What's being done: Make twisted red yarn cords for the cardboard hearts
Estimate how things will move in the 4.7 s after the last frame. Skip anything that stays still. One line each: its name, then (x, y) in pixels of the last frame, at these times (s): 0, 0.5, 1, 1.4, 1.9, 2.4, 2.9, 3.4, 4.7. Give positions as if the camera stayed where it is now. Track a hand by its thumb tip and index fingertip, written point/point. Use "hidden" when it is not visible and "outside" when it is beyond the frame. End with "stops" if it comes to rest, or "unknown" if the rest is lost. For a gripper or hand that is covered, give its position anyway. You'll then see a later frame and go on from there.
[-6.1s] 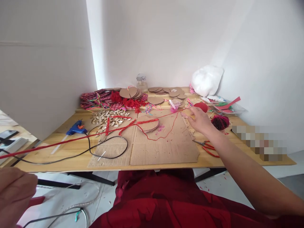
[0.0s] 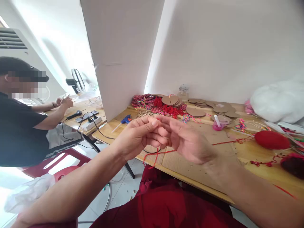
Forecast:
red yarn strand: (156, 155) (167, 166) (185, 145) (189, 145) (189, 146) (198, 152) (193, 147) (174, 140) (171, 142)
left hand: (159, 121)/(159, 127) (166, 122)/(169, 125) (177, 123)/(180, 125) (185, 122)/(185, 125) (186, 125)/(185, 127) (201, 150)/(197, 153) (199, 141)/(195, 144) (167, 113)/(169, 116) (162, 120)/(163, 122)
right hand: (170, 122)/(158, 119) (177, 141)/(174, 145) (186, 148)/(184, 156) (188, 150)/(183, 155) (191, 154)/(187, 161) (204, 143)/(204, 153) (200, 137)/(197, 146) (175, 152)/(179, 166) (182, 162)/(193, 175)

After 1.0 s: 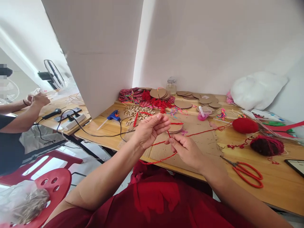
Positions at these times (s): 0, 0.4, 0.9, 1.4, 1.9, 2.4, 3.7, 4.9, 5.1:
red yarn strand: (169, 136) (172, 136) (172, 137) (180, 142) (174, 138) (154, 132) (153, 135) (170, 134) (178, 136)
left hand: (161, 115)/(163, 117) (167, 114)/(168, 116) (168, 116)/(168, 119) (182, 140)/(180, 143) (178, 131)/(176, 134) (146, 105)/(148, 108) (143, 112)/(144, 115) (168, 120)/(168, 123) (180, 135)/(177, 138)
right hand: (170, 139)/(169, 146) (172, 141)/(168, 146) (174, 144)/(172, 151) (185, 132)/(185, 142) (180, 127)/(179, 136) (155, 144)/(160, 156) (164, 152)/(174, 164) (175, 147)/(177, 157) (181, 142)/(185, 152)

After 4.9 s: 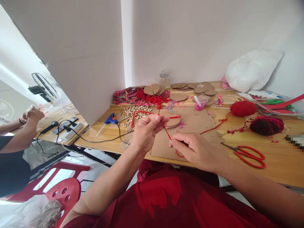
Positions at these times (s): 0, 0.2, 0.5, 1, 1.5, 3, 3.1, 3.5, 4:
red-handled scissors: (246, 154) (246, 154) (246, 154) (246, 154) hidden hidden hidden (205, 148) (202, 147)
red yarn strand: (166, 130) (173, 131) (178, 139) (169, 127) (179, 132) (181, 141) (182, 141) (184, 143) (187, 144)
left hand: (161, 116)/(162, 119) (175, 129)/(174, 132) (180, 136)/(179, 139) (166, 115)/(167, 118) (181, 135)/(180, 136) (182, 134)/(184, 138) (186, 139)/(185, 139) (189, 144)/(187, 142) (191, 148)/(191, 144)
right hand: (172, 142)/(175, 151) (177, 136)/(182, 146) (180, 122)/(181, 131) (175, 139)/(179, 147) (182, 125)/(184, 135) unknown

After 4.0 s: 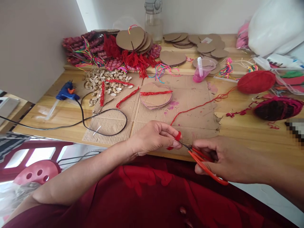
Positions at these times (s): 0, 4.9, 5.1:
red-handled scissors: (203, 161) hidden (245, 141)
left hand: (182, 146)/(182, 138) (121, 75)/(122, 76) (128, 98)/(130, 98)
right hand: (193, 169)/(206, 164) (193, 135)/(192, 135) (178, 132)/(177, 131)

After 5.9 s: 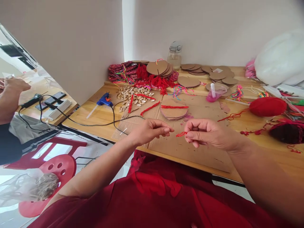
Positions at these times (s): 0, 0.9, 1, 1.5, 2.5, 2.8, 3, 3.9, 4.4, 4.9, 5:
red yarn strand: (182, 134) (197, 143) (198, 143) (196, 146) (194, 141) (192, 140) (192, 139) (199, 127) (194, 126) (196, 127) (198, 126)
left hand: (172, 130)/(173, 132) (204, 142)/(195, 152) (205, 149)/(196, 154) (201, 154)/(194, 154) (198, 140)/(192, 147) (201, 138)/(193, 143) (201, 139)/(193, 144) (195, 104)/(198, 108) (193, 94)/(193, 97) (201, 125)/(198, 127) (201, 128)/(198, 130)
right hand: (185, 135)/(189, 137) (209, 145)/(211, 146) (210, 146)/(211, 146) (205, 151)/(192, 133) (202, 142)/(201, 146) (203, 140)/(199, 143) (203, 140)/(198, 141) (202, 134)/(198, 139) (199, 138)/(196, 143) (212, 127)/(211, 135) (215, 122)/(213, 131)

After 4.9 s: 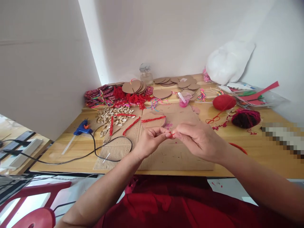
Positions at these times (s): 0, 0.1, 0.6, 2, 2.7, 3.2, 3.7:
red yarn strand: (171, 136) (173, 134) (174, 136) (173, 126) (179, 128) (176, 121) (174, 112)
left hand: (172, 134)/(172, 136) (173, 136)/(173, 138) (175, 135)/(175, 137) (173, 119)/(174, 123) (180, 127)/(180, 129) (173, 121)/(172, 126) (161, 109)/(161, 113)
right hand: (178, 134)/(180, 142) (179, 130)/(180, 138) (178, 123)/(178, 129) (181, 125)/(182, 132) (186, 129)/(188, 136) (189, 122)/(188, 127) (201, 118)/(200, 120)

